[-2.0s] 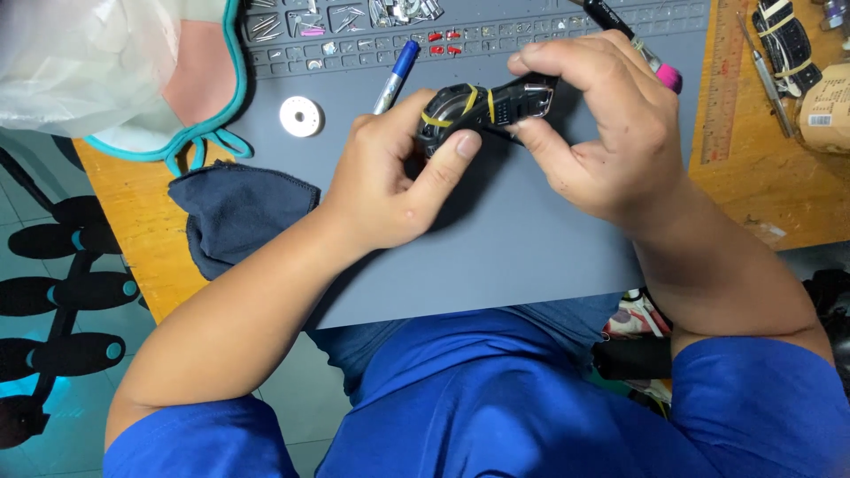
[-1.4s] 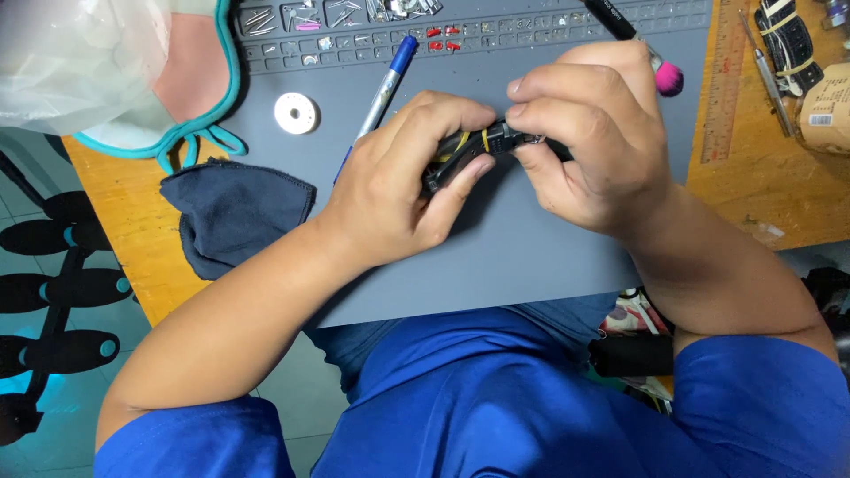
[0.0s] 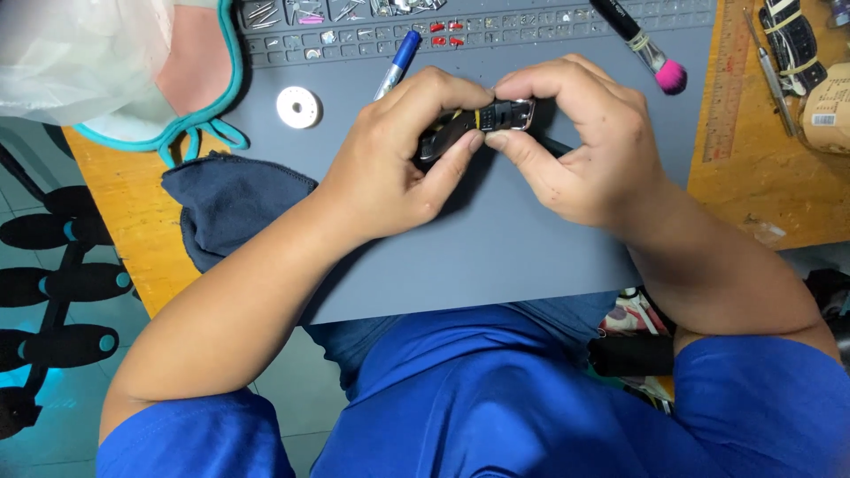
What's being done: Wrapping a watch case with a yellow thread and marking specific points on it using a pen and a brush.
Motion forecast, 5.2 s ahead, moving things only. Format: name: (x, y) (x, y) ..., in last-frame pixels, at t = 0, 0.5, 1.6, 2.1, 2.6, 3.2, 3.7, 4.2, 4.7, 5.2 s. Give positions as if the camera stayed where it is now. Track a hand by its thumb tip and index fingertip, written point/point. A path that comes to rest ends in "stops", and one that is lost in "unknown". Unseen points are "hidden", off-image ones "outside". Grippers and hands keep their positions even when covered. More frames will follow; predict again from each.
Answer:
black watch wrapped in yellow bands: (473, 125) (404, 78) (486, 140) (507, 164) (471, 114) (461, 98) (461, 96) (467, 107) (467, 93) (468, 90)
pink-bristled brush with black handle: (634, 36) (634, 36) (634, 36) (634, 36) (583, 28) (606, 88) (596, 120) (596, 156) (608, 161) (615, 135)
left hand: (471, 134)/(485, 105) (403, 73)/(426, 12) (475, 164)/(493, 125) (493, 187)/(515, 139) (478, 140)/(492, 67) (484, 122)/(485, 43) (481, 122)/(479, 56) (484, 139)/(482, 68) (483, 121)/(484, 53) (479, 124)/(478, 52)
right hand: (491, 126)/(508, 93) (516, 115)/(543, 39) (694, 25)/(712, 45) (652, 82)/(672, 48) (623, 43)/outside (544, 102)/(601, 83) (501, 82)/(532, 78) (512, 89)/(526, 88) (522, 84)/(528, 81) (528, 81)/(536, 71)

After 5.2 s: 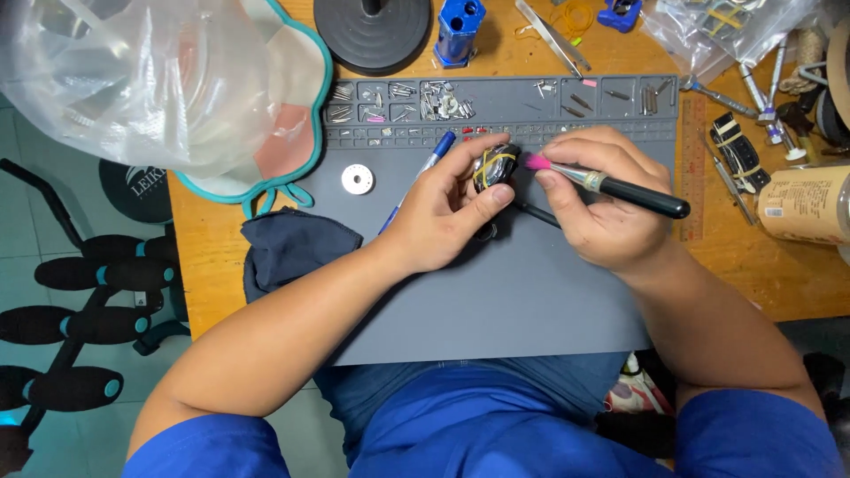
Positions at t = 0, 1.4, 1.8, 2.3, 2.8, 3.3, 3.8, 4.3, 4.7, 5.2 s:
pink-bristled brush with black handle: (604, 185) (572, 207) (582, 194) (575, 205) (586, 198) (577, 199) (568, 211) (568, 202) (593, 194) (586, 190)
left hand: (503, 192)/(503, 142) (515, 207)/(501, 143) (519, 209)/(506, 143) (516, 207)/(503, 142) (519, 212)/(508, 143) (519, 209)/(508, 146) stops
right hand: (544, 161)/(549, 155) (531, 175)/(526, 185) (547, 168)/(539, 175) (534, 184)/(529, 190) (541, 174)/(536, 184) (538, 172)/(533, 181) (527, 184)/(523, 184) (530, 179)/(524, 175) (542, 179)/(542, 177) (541, 178)/(539, 173)

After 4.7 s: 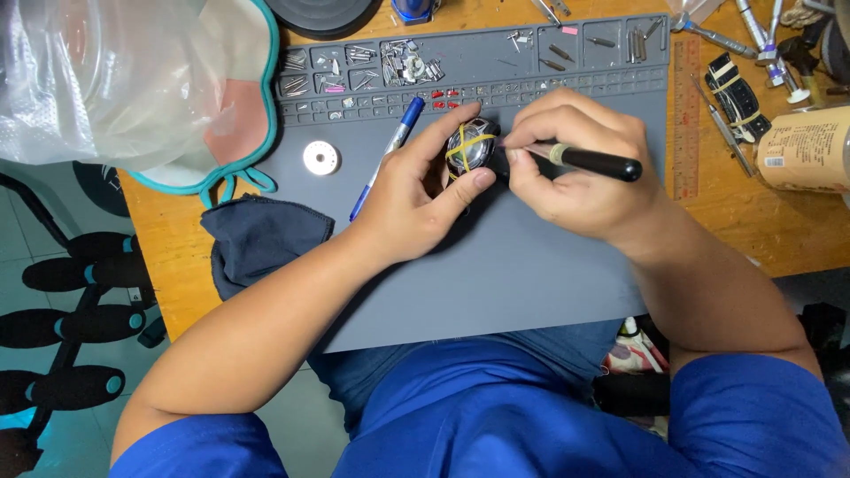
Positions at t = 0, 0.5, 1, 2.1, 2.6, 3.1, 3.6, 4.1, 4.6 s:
black watch wrapped in yellow bands: (470, 147) (469, 147) (472, 147) (470, 147) (471, 149) (470, 148) (502, 214) (496, 246) (496, 240)
pink-bristled brush with black handle: (571, 157) (563, 153) (559, 150) (549, 167) (549, 169) (546, 168) (612, 102) (491, 119) (477, 125)
left hand: (489, 177)/(479, 109) (489, 177)/(477, 114) (491, 177)/(480, 114) (489, 174)/(480, 113) (489, 177)/(484, 118) (490, 177)/(481, 116) (511, 245)/(519, 178) (498, 275)/(519, 225) (503, 268)/(518, 218)
right hand: (515, 144)/(514, 141) (514, 142)/(511, 137) (518, 142)/(511, 138) (501, 154)/(495, 154) (503, 156)/(497, 155) (503, 156)/(497, 155) (554, 74)/(556, 73) (469, 107)/(456, 101) (461, 107)/(443, 103)

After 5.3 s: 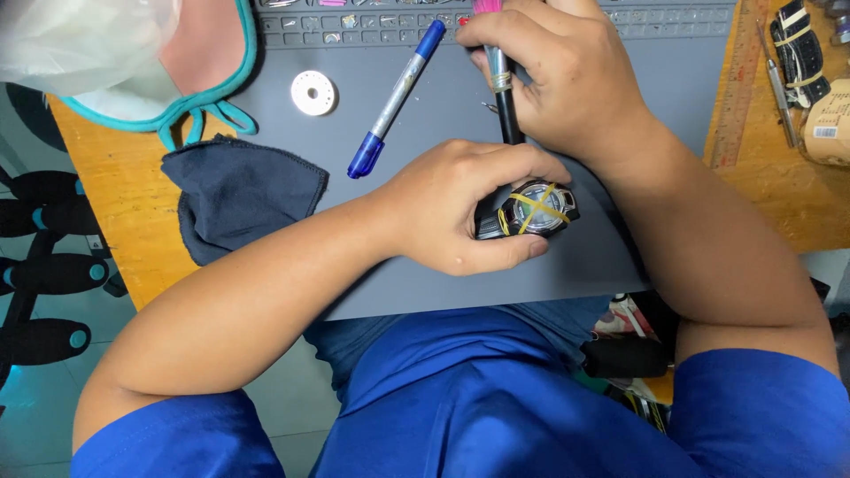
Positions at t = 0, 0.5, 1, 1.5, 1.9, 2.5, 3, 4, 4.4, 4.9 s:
black watch wrapped in yellow bands: (531, 210) (542, 206) (515, 150) (438, 71) (452, 76) (444, 71) (452, 74) (438, 80) (439, 76) (448, 85)
pink-bristled brush with black handle: (501, 73) (494, 73) (568, 54) (600, 98) (606, 81) (570, 120) (590, 117) (613, 159) (592, 131) (595, 143)
small red piece: hidden hidden hidden (519, 110) (522, 107) (509, 96) (513, 108) (494, 100) (495, 92) hidden
left hand: (539, 245)/(563, 186) (548, 244)/(569, 185) (506, 168)/(542, 110) (502, 96)/(484, 55) (508, 108)/(505, 66) (501, 96)/(490, 51) (510, 108)/(506, 59) (492, 103)/(489, 58) (493, 103)/(490, 56) (500, 109)/(497, 62)
right hand: (493, 42)/(465, 40) (471, 26)/(468, 39) (517, 12)/(532, 12) (532, 102)/(559, 73) (534, 102)/(555, 63) (511, 84)/(525, 93) (518, 107)/(549, 91) (542, 124)/(520, 116) (529, 92)/(527, 94) (524, 104)/(516, 103)

